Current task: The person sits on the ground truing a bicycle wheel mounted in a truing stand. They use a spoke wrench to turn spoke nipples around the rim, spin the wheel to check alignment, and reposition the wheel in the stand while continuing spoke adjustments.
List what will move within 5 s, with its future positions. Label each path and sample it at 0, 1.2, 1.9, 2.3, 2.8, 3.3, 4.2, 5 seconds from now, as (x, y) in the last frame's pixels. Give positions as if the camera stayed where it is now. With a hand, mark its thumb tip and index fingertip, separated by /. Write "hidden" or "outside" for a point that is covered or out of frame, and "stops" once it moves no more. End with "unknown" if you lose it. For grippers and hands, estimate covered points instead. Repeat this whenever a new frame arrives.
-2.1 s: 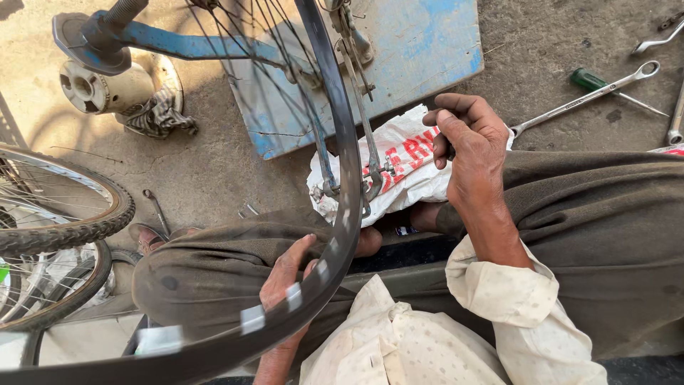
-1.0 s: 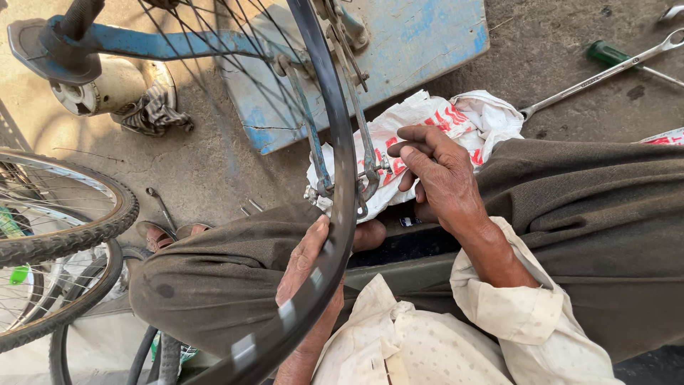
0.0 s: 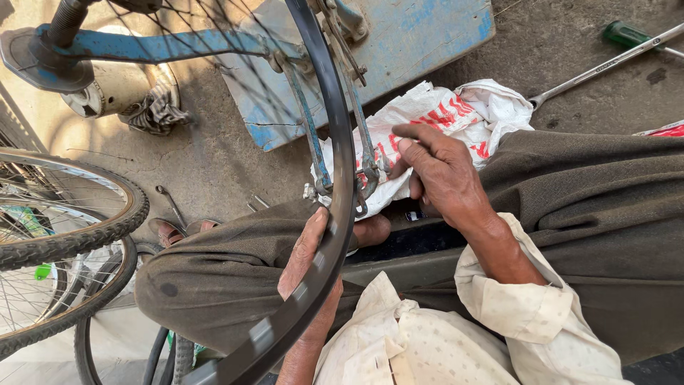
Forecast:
black spoked bicycle wheel: (240, 139) (240, 141) (243, 142) (236, 143) (232, 143) (220, 146) (203, 141) (203, 143)
left hand: (331, 242)/(319, 215) (334, 247)/(317, 220) (339, 283)/(298, 236) (177, 322)/(201, 260) (47, 346)/(141, 327) (165, 324)/(171, 299) (300, 175)/(305, 182) outside
right hand: (405, 145)/(393, 135) (405, 141)/(401, 122) (380, 178)/(374, 152) (374, 161)/(374, 159) (372, 155)/(376, 158) stops

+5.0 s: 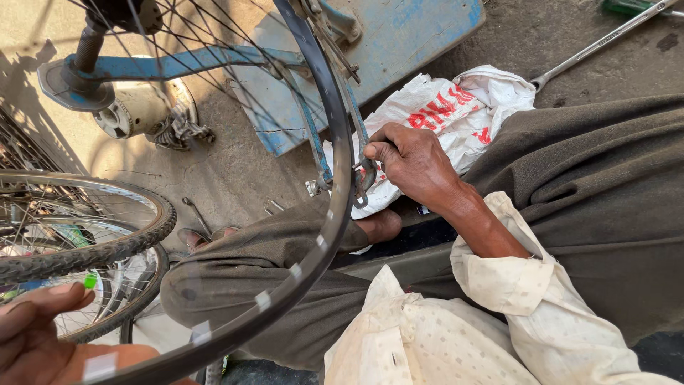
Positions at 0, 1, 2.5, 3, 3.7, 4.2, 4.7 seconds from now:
left hand: outside/(45, 263) (119, 332)/(150, 297) (334, 234)/(321, 211) stops

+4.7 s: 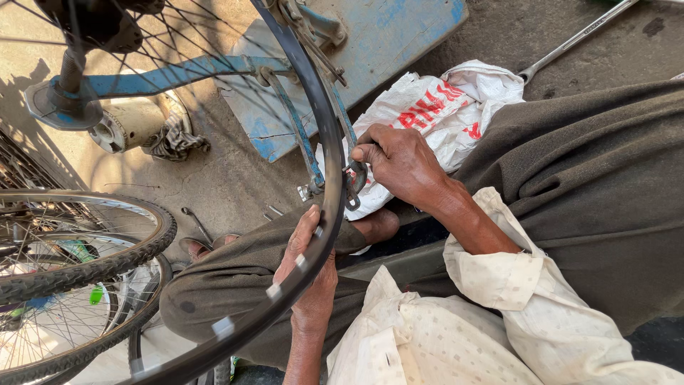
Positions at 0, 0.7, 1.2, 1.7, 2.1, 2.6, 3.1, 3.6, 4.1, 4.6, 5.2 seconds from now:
black spoked bicycle wheel: (203, 155) (199, 158) (200, 158) (196, 159) (190, 156) (188, 164) (184, 169) (180, 171) (175, 180) (189, 175) (191, 171)
round metal spoke wrench: hidden hidden hidden hidden hidden hidden hidden hidden (374, 145) (364, 109) (335, 138)
left hand: (331, 235)/(315, 214) (329, 235)/(314, 216) (331, 235)/(315, 216) (332, 236)/(312, 218) (319, 249)/(308, 233) (316, 275)/(291, 260) (318, 261)/(302, 243) (320, 258)/(307, 245) (240, 181)/(234, 144) (291, 142)/(283, 103) (289, 141)/(287, 111)
right hand: (359, 151)/(362, 149) (362, 148)/(364, 148) (359, 149)/(362, 148) (359, 149)/(363, 148) (358, 151)/(362, 150) (361, 148)/(363, 148) (359, 148)/(362, 146) (361, 147)/(365, 146) (365, 134)/(377, 139) (365, 111)/(343, 92) (341, 134)/(325, 118)

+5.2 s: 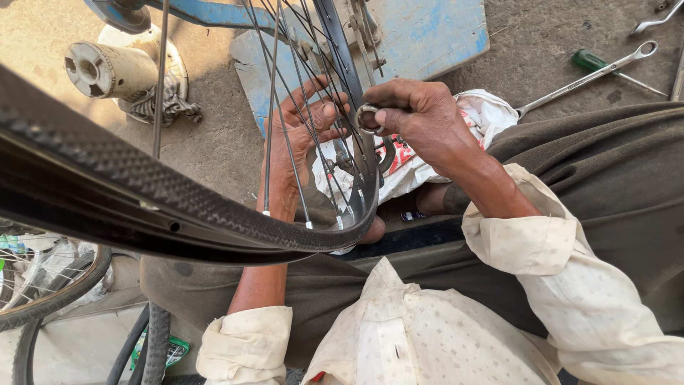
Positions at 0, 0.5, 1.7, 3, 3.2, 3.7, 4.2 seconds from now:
black spoked bicycle wheel: (219, 118) (218, 120) (224, 121) (221, 120) (220, 120) (219, 110) (212, 105)
round metal spoke wrench: (370, 119) (365, 117) (352, 144) (353, 135) (349, 133) (349, 160) (349, 171)
left hand: (333, 109)/(327, 85) (334, 111)/(326, 86) (349, 130)/(355, 119) (375, 135)/(349, 134) (370, 126)/(339, 135) (345, 170)/(353, 140) (334, 174)/(355, 155)
right hand: (378, 115)/(364, 98) (379, 110)/(367, 95) (354, 147)/(357, 136) (415, 58)/(406, 45) (413, 62)/(402, 50) (409, 69)/(398, 56) (405, 72)/(392, 60)

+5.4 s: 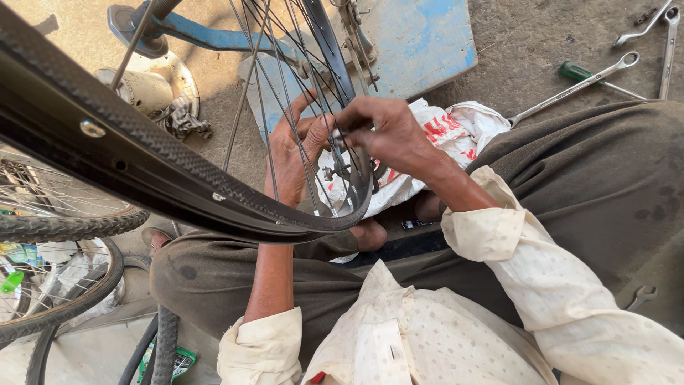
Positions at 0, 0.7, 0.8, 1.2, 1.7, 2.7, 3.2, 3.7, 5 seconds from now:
black spoked bicycle wheel: (219, 112) (238, 91) (246, 88) (271, 80) (297, 62) (291, 1) outside outside (213, 11)
round metal spoke wrench: (338, 139) (394, 57) (395, 56) (394, 57) (394, 56) (398, 52) (418, 47) (418, 48) (453, 32)
left hand: (330, 120)/(313, 100) (336, 104)/(316, 76) (337, 112)/(315, 82) (291, 129)/(299, 119) (283, 131)/(297, 134) (265, 139)/(273, 63) (288, 204)/(284, 188) (315, 224)/(306, 205) (304, 168)/(303, 153)
right hand: (347, 139)/(342, 127) (400, 59)/(408, 38) (401, 57)/(410, 38) (400, 57)/(409, 37) (398, 57)/(407, 37) (396, 59)/(405, 39) (421, 47)/(431, 28) (425, 50)/(429, 33) (470, 26)/(472, 11)

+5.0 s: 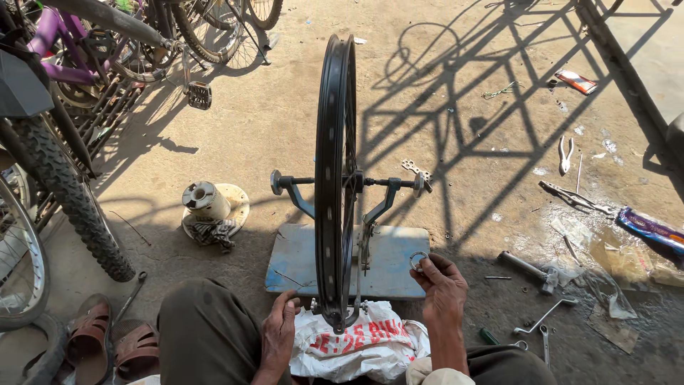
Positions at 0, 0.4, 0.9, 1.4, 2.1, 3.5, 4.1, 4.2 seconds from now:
black spoked bicycle wheel: (339, 182) (339, 182) (339, 182) (339, 182) (339, 182) (309, 211) (285, 210) (290, 214)
round metal spoke wrench: (419, 262) (418, 293) (412, 327) (417, 337) hidden hidden hidden hidden
left hand: (289, 300)/(292, 292) (301, 288)/(305, 280) (302, 285)/(306, 279) (315, 285)/(317, 281) (320, 284)/(326, 286) (349, 295)/(353, 311) (321, 283)/(327, 294) (318, 282)/(329, 293)
right hand: (428, 263)/(431, 257) (430, 295)/(428, 287) (425, 327)/(422, 317) (430, 331)/(423, 321) (409, 337)/(406, 336) (391, 361)/(393, 344) (374, 349)/(375, 325) (378, 352)/(380, 326)

